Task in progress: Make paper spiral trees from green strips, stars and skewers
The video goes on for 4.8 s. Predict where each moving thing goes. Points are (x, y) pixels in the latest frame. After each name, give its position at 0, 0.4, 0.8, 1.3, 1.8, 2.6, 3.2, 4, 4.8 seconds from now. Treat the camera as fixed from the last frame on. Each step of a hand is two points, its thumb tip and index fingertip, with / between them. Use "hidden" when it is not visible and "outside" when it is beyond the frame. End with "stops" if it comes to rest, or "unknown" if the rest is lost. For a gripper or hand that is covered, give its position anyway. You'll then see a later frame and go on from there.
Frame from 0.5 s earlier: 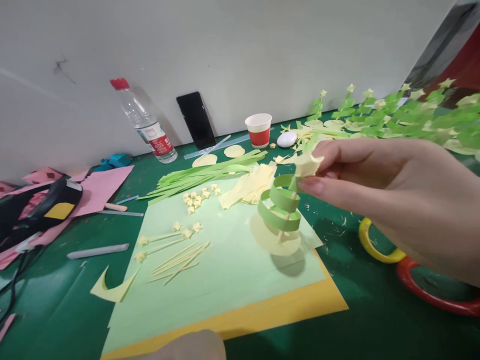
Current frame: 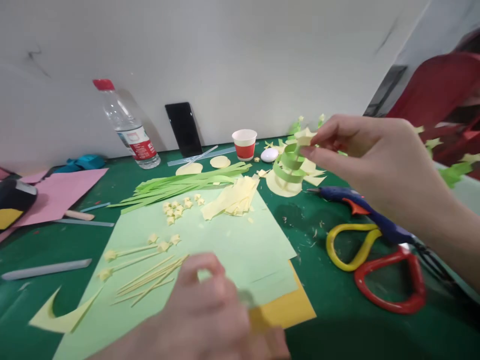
green paper spiral tree: (289, 167) (371, 154) (359, 161) (352, 166) (352, 166) hidden hidden hidden hidden
small yellow paper star: (153, 239) (153, 239) (153, 239) (153, 239) (153, 239) (153, 239) (153, 239) hidden (169, 221)
left hand: (250, 319)/(266, 329) (248, 251)/(238, 268) (246, 253)/(250, 259) (247, 253)/(251, 261) (246, 249)/(250, 255) unknown
right hand: (303, 150)/(307, 158) (383, 137)/(387, 141) (357, 150)/(357, 153) (351, 158)/(352, 159) (375, 145)/(373, 152) (363, 188)/(345, 201) (222, 258)/(221, 266) (153, 238)/(159, 229) (165, 228)/(170, 224)

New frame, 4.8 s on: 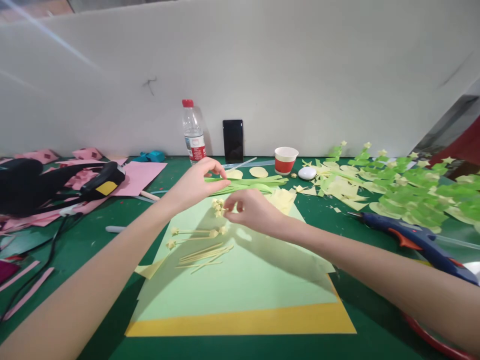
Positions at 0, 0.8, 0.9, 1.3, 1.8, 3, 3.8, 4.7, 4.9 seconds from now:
small yellow paper star: (224, 211) (332, 284) (330, 284) (304, 272) (275, 241) hidden hidden hidden hidden
small yellow paper star: (213, 233) (217, 230) (227, 230) (260, 231) stops
thin yellow skewer: hidden hidden hidden hidden hidden (327, 274) (335, 297) (344, 311) (335, 294)
left hand: (230, 183)/(223, 187) (224, 231)/(221, 232) (231, 234)/(228, 234) (234, 252)/(230, 249) (200, 274)/(194, 273) (316, 254)/(325, 264) (315, 256)/(327, 271) (304, 262)/(316, 286) (315, 263)/(335, 279)
right hand: (222, 216)/(224, 214) (324, 278)/(319, 279) (320, 278)/(317, 280) (306, 276)/(303, 276) (283, 245)/(277, 239) (318, 283)/(319, 306) (314, 294)/(327, 329) (309, 302)/(334, 334) (317, 294)/(331, 321)

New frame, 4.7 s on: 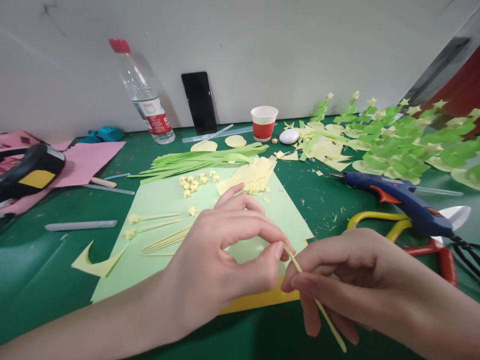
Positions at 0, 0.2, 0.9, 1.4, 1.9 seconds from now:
thin yellow skewer: (315, 298) (305, 280) (286, 272) (285, 267) (277, 256)
left hand: (270, 242)/(283, 271) (284, 243)/(306, 260) (297, 257)/(312, 272) (299, 253)/(315, 267) (292, 245)/(307, 261)
right hand: (272, 293)/(302, 324) (280, 286)/(298, 314) (299, 247)/(303, 258) (293, 224)/(297, 243) (287, 214)/(287, 231)

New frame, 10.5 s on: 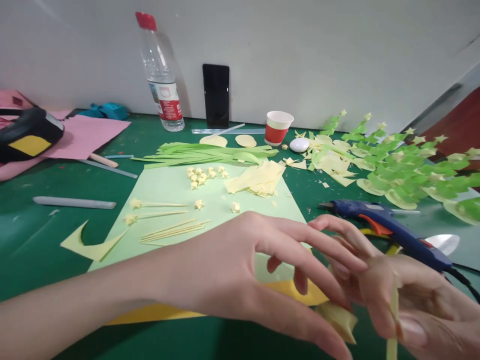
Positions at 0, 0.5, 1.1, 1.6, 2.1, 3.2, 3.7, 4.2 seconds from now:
small yellow paper star: hidden (287, 242) (277, 244) (317, 235) (332, 246) (334, 257) (334, 258) (338, 257)
thin yellow skewer: (393, 325) (452, 326) (423, 305) (352, 277) (357, 295) (350, 312) (349, 314) (354, 312)

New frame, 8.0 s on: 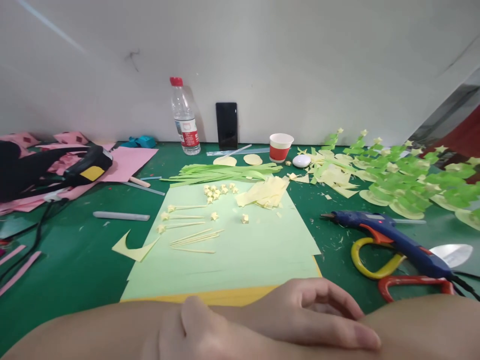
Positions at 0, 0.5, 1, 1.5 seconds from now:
thin yellow skewer: (193, 250) (193, 250) (258, 227) (304, 262)

